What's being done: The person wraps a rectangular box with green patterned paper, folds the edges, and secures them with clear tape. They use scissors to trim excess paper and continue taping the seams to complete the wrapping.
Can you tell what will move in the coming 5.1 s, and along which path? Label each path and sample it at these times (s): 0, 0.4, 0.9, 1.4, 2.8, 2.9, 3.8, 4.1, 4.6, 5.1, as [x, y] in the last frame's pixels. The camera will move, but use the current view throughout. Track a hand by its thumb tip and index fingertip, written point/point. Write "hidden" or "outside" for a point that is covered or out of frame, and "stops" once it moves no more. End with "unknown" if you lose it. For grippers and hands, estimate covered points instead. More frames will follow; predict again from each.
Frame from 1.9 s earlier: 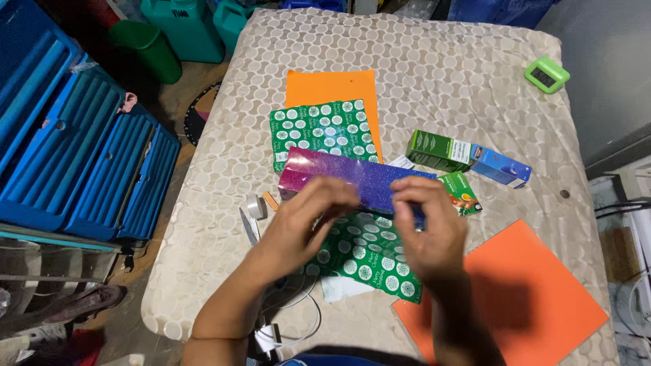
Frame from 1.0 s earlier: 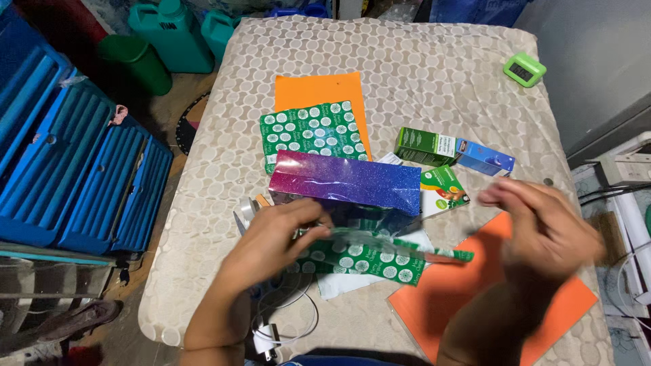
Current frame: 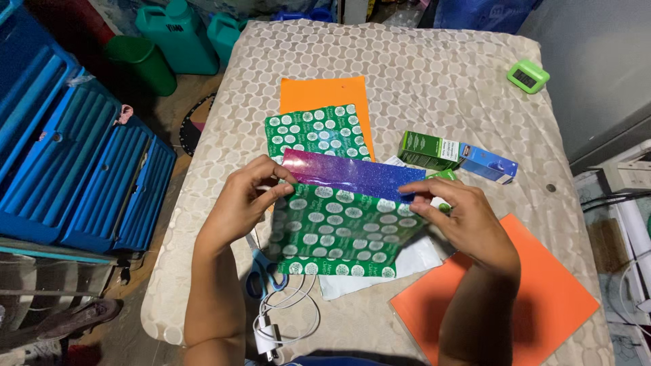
green patterned wrapping paper sheet: [344, 226] [344, 219] [344, 221] [349, 221] [329, 213] [333, 220] [328, 223] stops
left hand: [292, 188]/[292, 183] [290, 180]/[281, 172] [291, 187]/[291, 171] [296, 188]/[301, 175] [412, 320]/[428, 301] [433, 332]/[445, 318] [414, 274]/[427, 290] [414, 253]/[433, 267] [409, 253]/[421, 261] [403, 238]/[411, 241]
right hand: [411, 205]/[406, 188] [404, 196]/[401, 182] [402, 202]/[399, 194] [401, 204]/[403, 195] [394, 208]/[396, 195] [395, 211]/[397, 196] [390, 211]/[389, 193] [392, 210]/[391, 191] stops

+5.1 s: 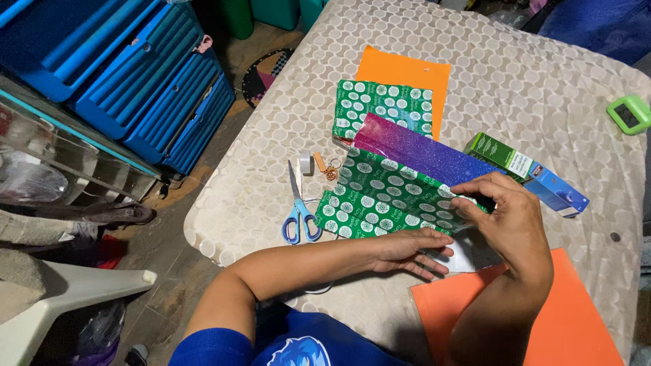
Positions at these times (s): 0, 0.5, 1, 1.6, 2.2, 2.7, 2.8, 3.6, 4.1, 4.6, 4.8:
green patterned wrapping paper sheet: [397, 189] [398, 191] [399, 191] [396, 180] [439, 188] stops
cream masking tape roll: hidden [432, 310] [433, 260] [418, 219] [416, 206] [427, 218] [427, 216] [411, 220] [416, 220] [418, 211] [413, 215]
left hand: [444, 237]/[448, 243] [447, 268]/[450, 270] [420, 282]/[450, 243] [399, 246]/[429, 201] [391, 192]/[409, 172] [399, 225]/[418, 200] [400, 242]/[410, 229] [380, 187]/[398, 214] [388, 200]/[405, 193] [394, 212]/[400, 204] [382, 199]/[394, 205]
right hand: [454, 204]/[456, 186] [458, 202]/[461, 184] [455, 199]/[459, 180] [440, 219]/[436, 189] [437, 222]/[443, 178] [445, 229]/[439, 215] [450, 229]/[444, 218] [440, 248]/[435, 212] [449, 233]/[443, 218] stops

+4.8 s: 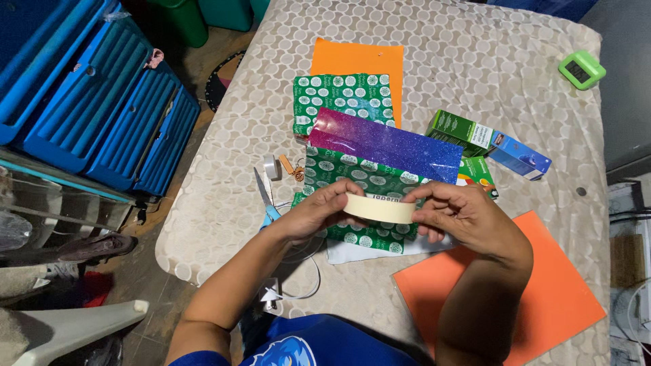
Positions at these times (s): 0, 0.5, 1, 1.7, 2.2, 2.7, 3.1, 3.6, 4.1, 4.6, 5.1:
green patterned wrapping paper sheet: [368, 177] [368, 177] [368, 177] [368, 177] [368, 177] [368, 177] [368, 177] [368, 177] [368, 177] [376, 199] [370, 188]
cream masking tape roll: [380, 206] [381, 207] [376, 208] [374, 214] [359, 237] stops
small clear tape roll: [273, 170] [273, 170] [273, 170] [273, 170] [272, 162] [288, 135] [308, 142] [306, 142] [279, 149] [257, 115] [286, 145]
left hand: [348, 196]/[362, 199] [347, 187]/[364, 191] [352, 207]/[365, 175] [346, 204]/[356, 181] [277, 171]/[269, 148] [300, 156]/[283, 122] [313, 162]/[302, 131] [305, 158]/[301, 143] [282, 151]/[279, 135] [257, 151]/[205, 98] [287, 156]/[286, 123]
right hand: [415, 216]/[405, 205] [416, 221]/[404, 205] [398, 243]/[393, 226] [395, 233]/[378, 227] [359, 262]/[358, 251] [353, 268]/[349, 251] [350, 265]/[347, 248] [349, 260]/[347, 243] [449, 197]/[455, 185] [441, 195]/[449, 181] [430, 186]/[436, 173]

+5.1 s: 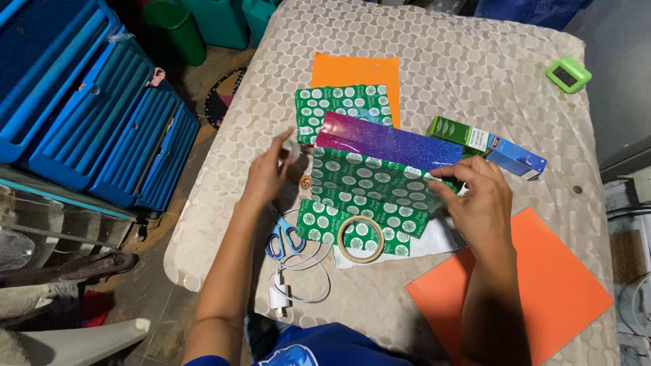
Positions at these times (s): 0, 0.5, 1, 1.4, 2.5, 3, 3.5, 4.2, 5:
pink and blue glittery box-shaped gift bag: [388, 143] [388, 136] [380, 123] [376, 126] [377, 131] [376, 130] [379, 132] [381, 145] [391, 139]
green patterned wrapping paper sheet: [376, 180] [374, 183] [369, 169] [381, 171] [366, 186] [364, 184] [357, 183] [352, 190] [369, 188]
cream masking tape roll: [360, 240] [360, 240] [360, 240] [360, 240] [379, 245] [397, 244] stops
left hand: [291, 162]/[290, 130] [318, 153]/[319, 125] [321, 140]/[325, 123] [357, 166]/[375, 152] [331, 156]/[357, 151] [325, 152]/[345, 147] [330, 158]/[338, 142] [340, 172]/[345, 159] [357, 162]/[365, 139]
right hand: [431, 185]/[436, 172] [432, 180]/[439, 167] [428, 167]/[432, 152] [428, 165]/[432, 152] [356, 216]/[360, 213] [407, 167]/[407, 154] [392, 171]/[379, 149] [371, 172]/[367, 159] [396, 181]/[406, 133]

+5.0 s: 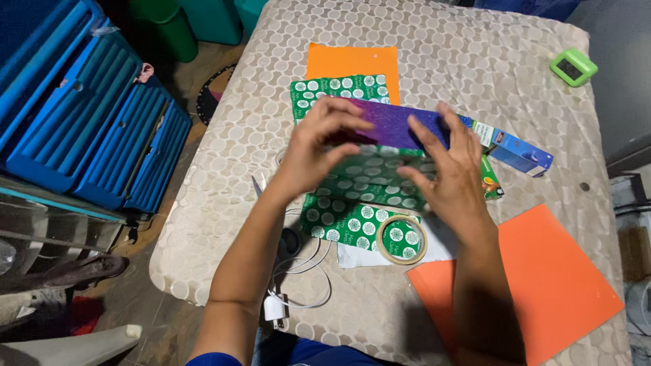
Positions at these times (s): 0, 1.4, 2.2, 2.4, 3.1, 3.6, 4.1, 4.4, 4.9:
pink and blue glittery box-shaped gift bag: [397, 127] [402, 93] [403, 98] [390, 126] [383, 123] [382, 116] stops
green patterned wrapping paper sheet: [374, 178] [394, 143] [395, 152] [370, 183] [354, 186] [363, 166] [367, 165] [369, 161] [375, 157]
left hand: [360, 153]/[369, 127] [346, 141]/[335, 140] [357, 160]/[339, 139] [361, 168]/[352, 142] [374, 165]/[364, 136] [343, 148]/[351, 133] [320, 162]/[330, 135] [317, 159]/[328, 135] [317, 159]/[324, 133]
right hand: [401, 173]/[411, 121] [421, 158]/[423, 141] [440, 153]/[487, 106] [410, 165]/[451, 120] [422, 149]/[437, 129] [431, 140]/[431, 130] [437, 139]/[436, 129] [438, 140]/[437, 129] [447, 138]/[445, 129]

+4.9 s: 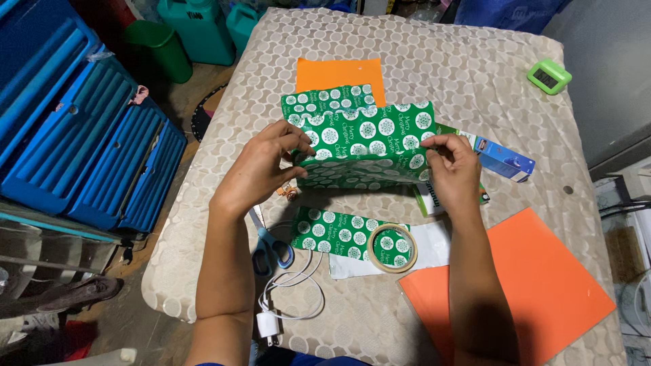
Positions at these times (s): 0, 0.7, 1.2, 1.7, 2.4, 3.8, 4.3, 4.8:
left hand: [305, 176]/[310, 151] [307, 177]/[312, 152] [336, 162]/[352, 149] [327, 153]/[347, 138] [337, 152]/[349, 141] [315, 154]/[350, 135] [319, 151]/[328, 136] [316, 156]/[332, 150]
right hand: [429, 152]/[426, 143] [372, 168]/[364, 151] [395, 155]/[396, 132] [419, 156]/[425, 130] [416, 161]/[422, 136] [410, 162]/[417, 138] [416, 161]/[424, 136] [413, 158]/[423, 131]

